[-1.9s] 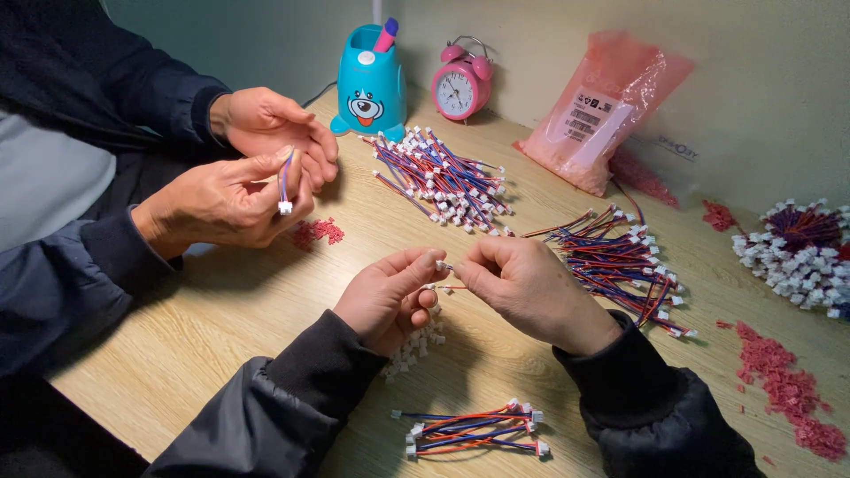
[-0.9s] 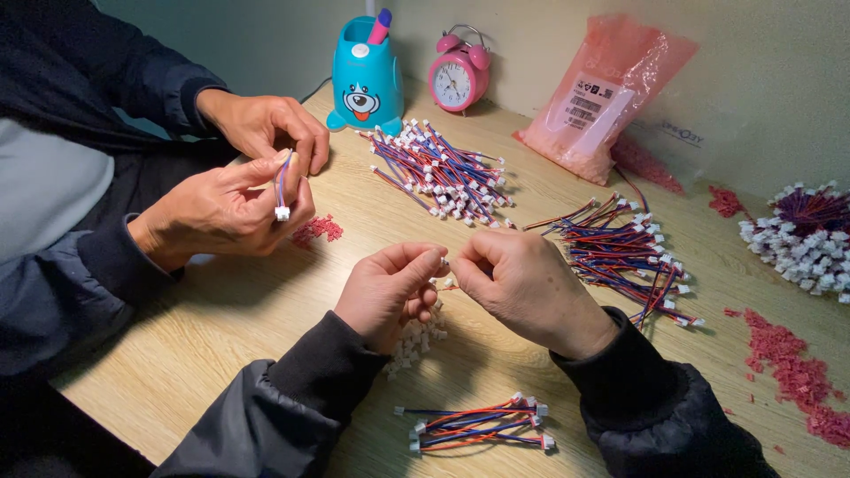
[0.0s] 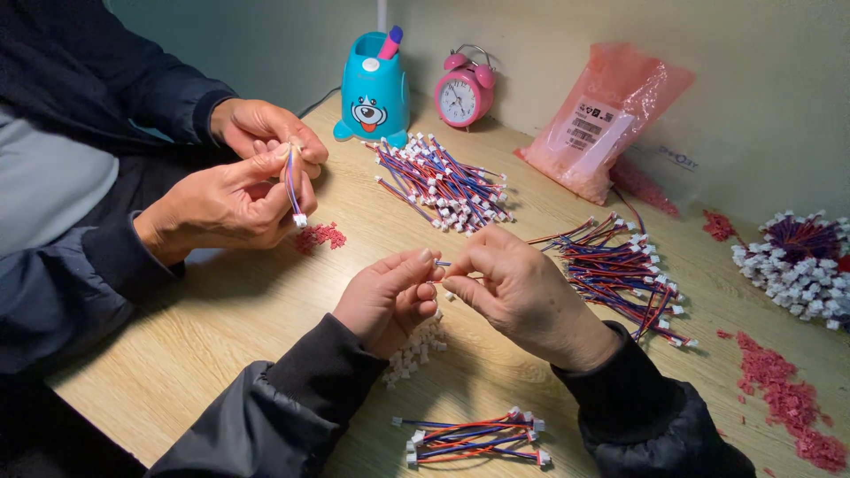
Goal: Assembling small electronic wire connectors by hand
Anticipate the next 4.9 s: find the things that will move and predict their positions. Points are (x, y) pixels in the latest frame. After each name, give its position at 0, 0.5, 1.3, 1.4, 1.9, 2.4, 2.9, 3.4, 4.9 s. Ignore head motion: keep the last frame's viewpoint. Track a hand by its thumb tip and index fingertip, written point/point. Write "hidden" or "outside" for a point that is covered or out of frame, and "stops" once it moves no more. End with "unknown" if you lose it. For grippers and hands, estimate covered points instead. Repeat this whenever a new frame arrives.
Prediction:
red and blue wire set with white plug: (446, 266) (450, 269) (444, 266) (442, 267) (491, 374) (478, 421) stops
small white connector housing: (436, 263) (438, 268) (438, 266) (438, 265) (446, 353) hidden hidden hidden hidden
red and blue wire set with white plug: hidden hidden hidden hidden hidden hidden hidden (498, 317) (449, 270)
left hand: (429, 252)/(438, 258) (432, 259)/(443, 265) (432, 257)/(439, 261) (433, 257)/(439, 262) (426, 351)/(433, 341) (431, 424)/(437, 418) (475, 382)/(478, 382) (502, 274)/(501, 267) (435, 276)/(439, 261)
right hand: (447, 281)/(450, 282) (459, 273)/(474, 281) (449, 271)/(460, 280) (447, 269)/(458, 278) (615, 283)/(608, 274) (653, 285)/(645, 280) (539, 261)/(553, 277) (500, 294)/(497, 301) (464, 273)/(463, 285)

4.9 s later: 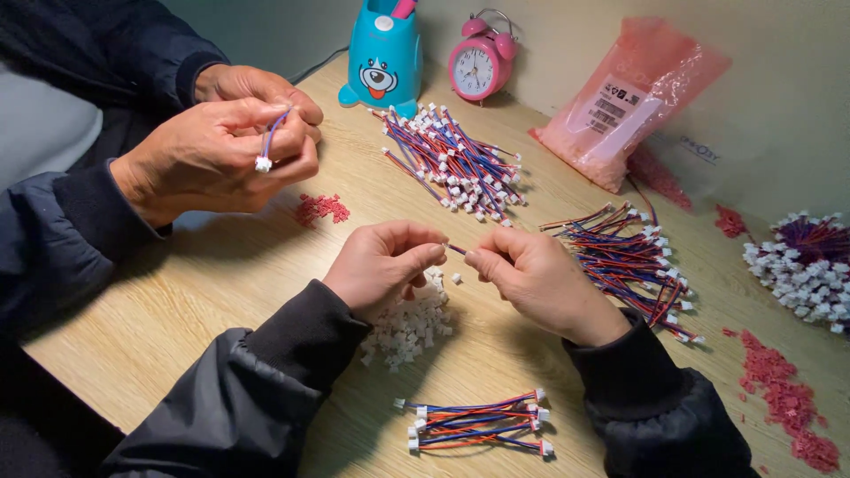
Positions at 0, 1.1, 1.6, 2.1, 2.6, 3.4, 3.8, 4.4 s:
red and blue wire set with white plug: (458, 250) (448, 227) (450, 244) (450, 242) (458, 254) (498, 247) (493, 252) (482, 261)
left hand: (444, 255)/(447, 240) (450, 237)/(450, 245) (443, 230)/(440, 236) (440, 233)/(439, 239) (445, 241)/(446, 240) (455, 282)/(455, 263) (453, 271)/(444, 271) (446, 243)/(453, 230)
right hand: (475, 254)/(473, 267) (460, 233)/(456, 257) (458, 241)/(456, 260) (461, 240)/(459, 252) (472, 250)/(456, 249) (507, 222)/(496, 244) (499, 241)/(492, 251) (487, 253)/(485, 272)

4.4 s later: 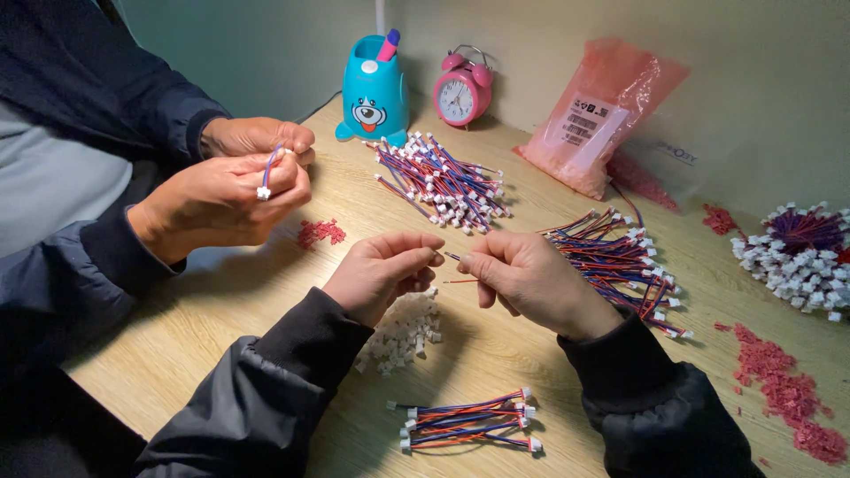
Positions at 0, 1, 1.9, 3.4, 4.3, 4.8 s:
red and blue wire set with white plug: (462, 268) (456, 279) stops
left hand: (432, 255)/(439, 243) (437, 268)/(449, 256) (439, 272)/(450, 261) (438, 273)/(440, 250) stops
right hand: (466, 261)/(466, 278) (461, 276)/(462, 286) stops

